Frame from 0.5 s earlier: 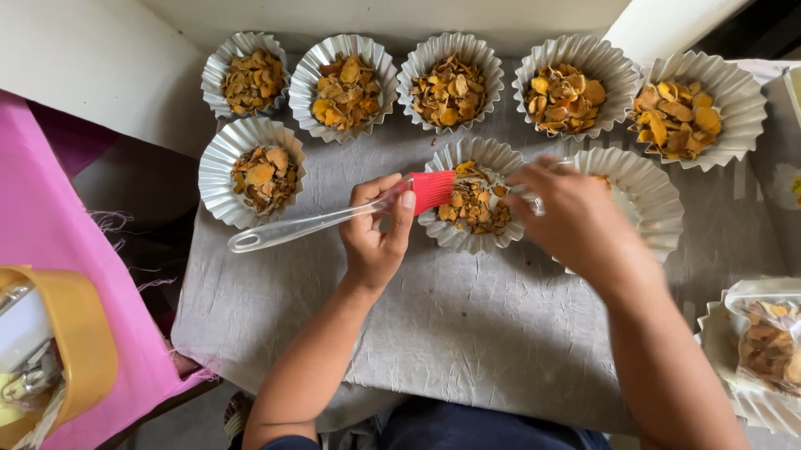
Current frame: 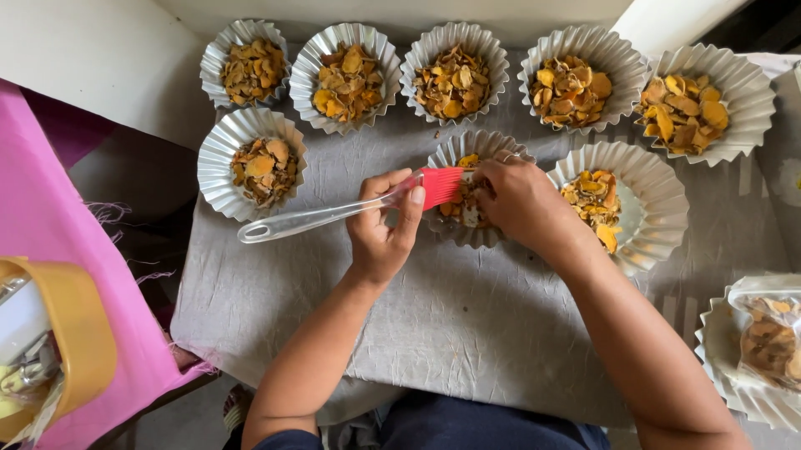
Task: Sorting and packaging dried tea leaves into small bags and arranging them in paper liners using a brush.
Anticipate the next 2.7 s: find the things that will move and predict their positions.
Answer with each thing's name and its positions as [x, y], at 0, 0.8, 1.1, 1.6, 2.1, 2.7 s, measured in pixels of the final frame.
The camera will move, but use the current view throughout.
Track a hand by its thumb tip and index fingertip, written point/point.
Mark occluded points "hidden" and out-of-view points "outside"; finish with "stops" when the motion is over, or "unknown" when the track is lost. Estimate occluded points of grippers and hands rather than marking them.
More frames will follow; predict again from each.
red silicone brush with clear handle: [352, 209] [347, 204] [346, 206] [345, 205] [357, 207] [368, 230]
left hand: [420, 193]/[408, 173] [406, 192]/[397, 171] [405, 193]/[396, 171] [409, 187]/[398, 168] [421, 195]/[410, 175] [435, 211]/[423, 191]
right hand: [478, 197]/[483, 184] [552, 180]/[540, 164] [561, 181]/[564, 158] [461, 199]/[467, 191] [493, 182]/[490, 165] [507, 185]/[497, 174]

